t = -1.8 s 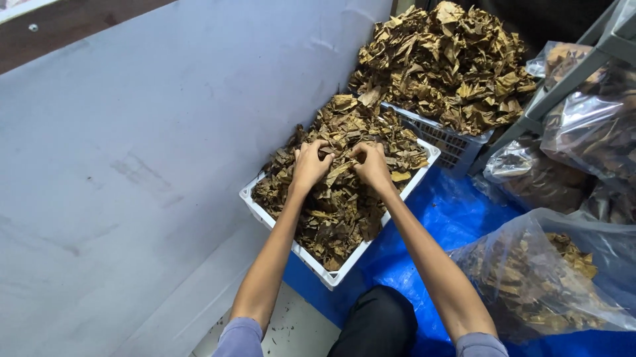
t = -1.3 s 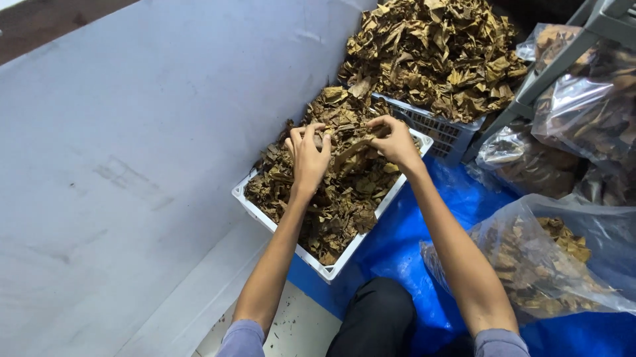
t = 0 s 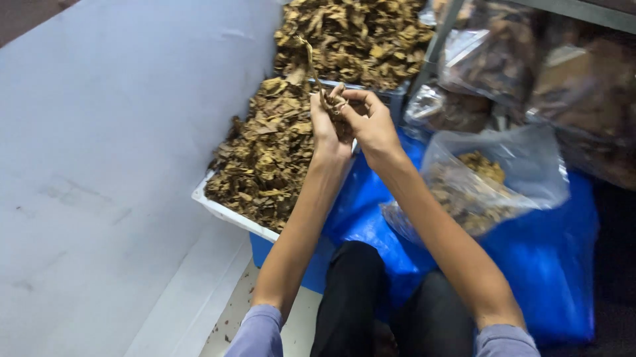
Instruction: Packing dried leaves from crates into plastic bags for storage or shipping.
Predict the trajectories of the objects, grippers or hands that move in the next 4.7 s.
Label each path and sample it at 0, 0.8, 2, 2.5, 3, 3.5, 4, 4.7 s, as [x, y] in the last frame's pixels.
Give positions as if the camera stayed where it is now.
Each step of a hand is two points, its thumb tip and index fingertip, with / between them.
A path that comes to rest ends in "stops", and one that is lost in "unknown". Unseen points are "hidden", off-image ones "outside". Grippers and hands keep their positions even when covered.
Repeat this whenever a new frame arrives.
open clear plastic bag of leaves: [477, 186] [477, 186] [477, 186] [477, 186] [466, 216] [464, 200] [457, 201] [451, 201]
handful of dried leaves with long stem: [340, 111] [506, 156] [500, 179] hidden hidden hidden hidden hidden
left hand: [320, 92]/[338, 85] [513, 129]/[514, 145] [500, 181]/[503, 163] [486, 223]/[504, 196] [505, 218]/[493, 211] [443, 198]/[445, 188] [438, 206]/[450, 178] [456, 189]/[449, 180]
right hand: [339, 109]/[344, 96] [516, 148]/[515, 138] [528, 219]/[525, 193] [546, 231]/[594, 218] [545, 218]/[539, 204] [560, 217]/[571, 203] [556, 219]/[563, 206] [522, 179]/[521, 187]

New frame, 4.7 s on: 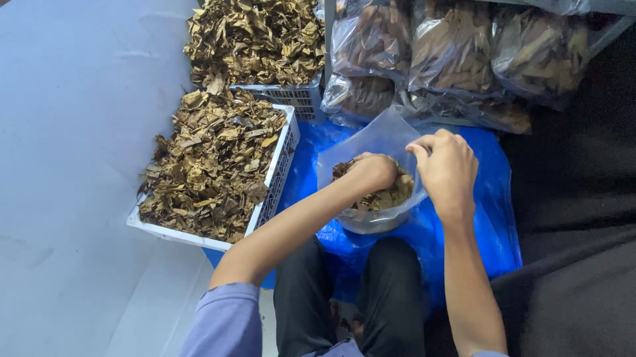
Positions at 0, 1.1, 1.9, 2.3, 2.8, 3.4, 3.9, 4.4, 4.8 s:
open clear plastic bag of leaves: [376, 178] [381, 176] [376, 173] [380, 174] [382, 175] [382, 172] [374, 174] [362, 180] [352, 182]
left hand: [383, 166]/[376, 158] [391, 181]/[388, 180] [408, 188]/[407, 187] [394, 190]/[389, 193] [402, 204]/[393, 205] [368, 173]/[340, 168] [337, 146]/[319, 172] [315, 168]/[318, 145] [307, 165]/[325, 165]
right hand: [408, 148]/[410, 154] [414, 144]/[414, 147] [415, 129]/[408, 136] [425, 132]/[420, 140] [416, 134]/[412, 142] [432, 119]/[434, 119] [374, 166]/[378, 157] [354, 200]/[352, 196] [365, 182]/[361, 172]

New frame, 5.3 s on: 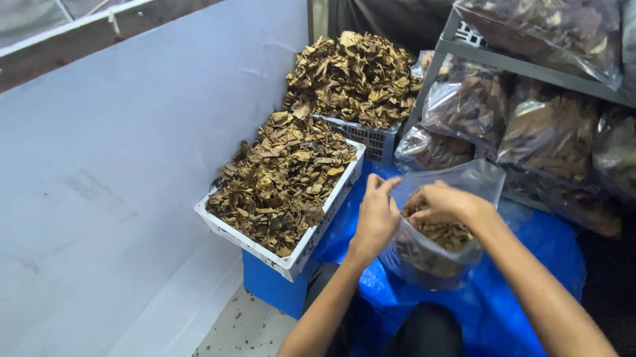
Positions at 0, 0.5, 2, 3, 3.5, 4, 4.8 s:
open clear plastic bag of leaves: [439, 230] [428, 221] [433, 222] [432, 226] [432, 226] [432, 226] [446, 218]
left hand: [388, 199]/[400, 183] [400, 189]/[404, 168] [414, 183]/[414, 168] [361, 174]/[366, 168] [253, 213]/[249, 203] [307, 248]/[315, 217] [414, 258]/[406, 209]
right hand: [409, 225]/[404, 217] [414, 218]/[419, 226] [453, 203]/[447, 194] [447, 199]/[437, 183] [309, 220]/[314, 193] [338, 256]/[338, 247] [435, 268]/[465, 246]

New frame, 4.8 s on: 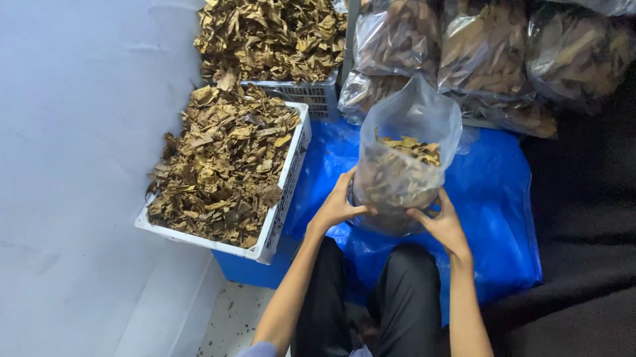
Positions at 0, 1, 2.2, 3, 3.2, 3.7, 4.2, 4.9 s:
open clear plastic bag of leaves: [402, 164] [403, 156] [403, 156] [389, 169] [397, 171] stops
left hand: [378, 213]/[362, 164] [338, 232]/[319, 187] [182, 224]/[172, 213] [344, 207]/[379, 219] [348, 199]/[377, 212] [352, 216]/[368, 234] [353, 214]/[374, 226] [358, 218]/[380, 230]
right hand: [402, 215]/[428, 184] [408, 226]/[435, 193] [266, 189]/[263, 151] [387, 187]/[392, 179] [390, 217]/[396, 209] [416, 184]/[414, 155] [426, 217]/[404, 157] [428, 205]/[421, 181]

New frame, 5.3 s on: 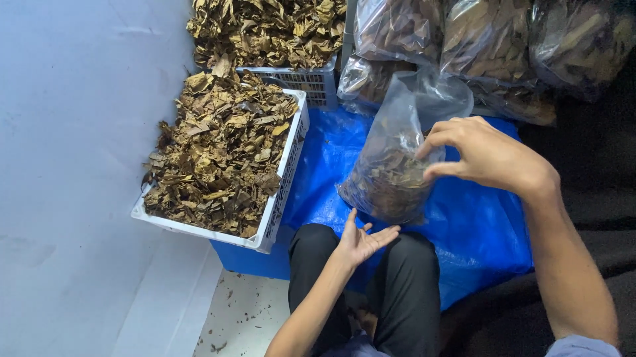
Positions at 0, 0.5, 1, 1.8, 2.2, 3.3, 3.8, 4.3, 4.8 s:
open clear plastic bag of leaves: [400, 154] [394, 151] [397, 149] [387, 155] stops
left hand: [353, 208]/[371, 223] [350, 197]/[381, 204] [346, 207]/[372, 217] [338, 217]/[363, 227] [265, 214]/[274, 207] [198, 189]/[180, 185] [158, 189]/[146, 180] [166, 129]/[156, 132] [164, 128]/[169, 127]
right hand: [429, 181]/[424, 159] [403, 193]/[405, 186] [408, 193]/[413, 175] [397, 166]/[409, 123] [286, 202]/[285, 156] [224, 182]/[240, 161] [207, 164]/[218, 139] [181, 124]/[205, 108] [186, 128]/[186, 115]

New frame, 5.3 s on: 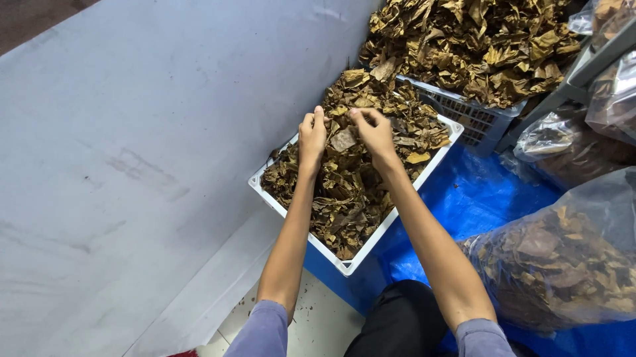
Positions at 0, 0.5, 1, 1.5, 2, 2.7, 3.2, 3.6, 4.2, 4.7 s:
handful of dried leaves: [340, 131] [336, 130] [339, 121] [357, 95] [365, 96] [370, 114] [407, 124] [559, 90] outside outside
left hand: [323, 109]/[328, 120] [326, 112]/[322, 114] [326, 104]/[315, 108] [347, 74]/[341, 70] [346, 78]/[351, 72] [361, 100]/[368, 96] [399, 106]/[401, 102] [543, 66]/[546, 60] outside outside
right hand: [349, 113]/[352, 113] [334, 124]/[336, 109] [340, 108]/[347, 98] [356, 81]/[360, 72] [365, 78]/[367, 66] [419, 77]/[420, 64] [535, 124]/[531, 111] outside/[625, 128] outside outside

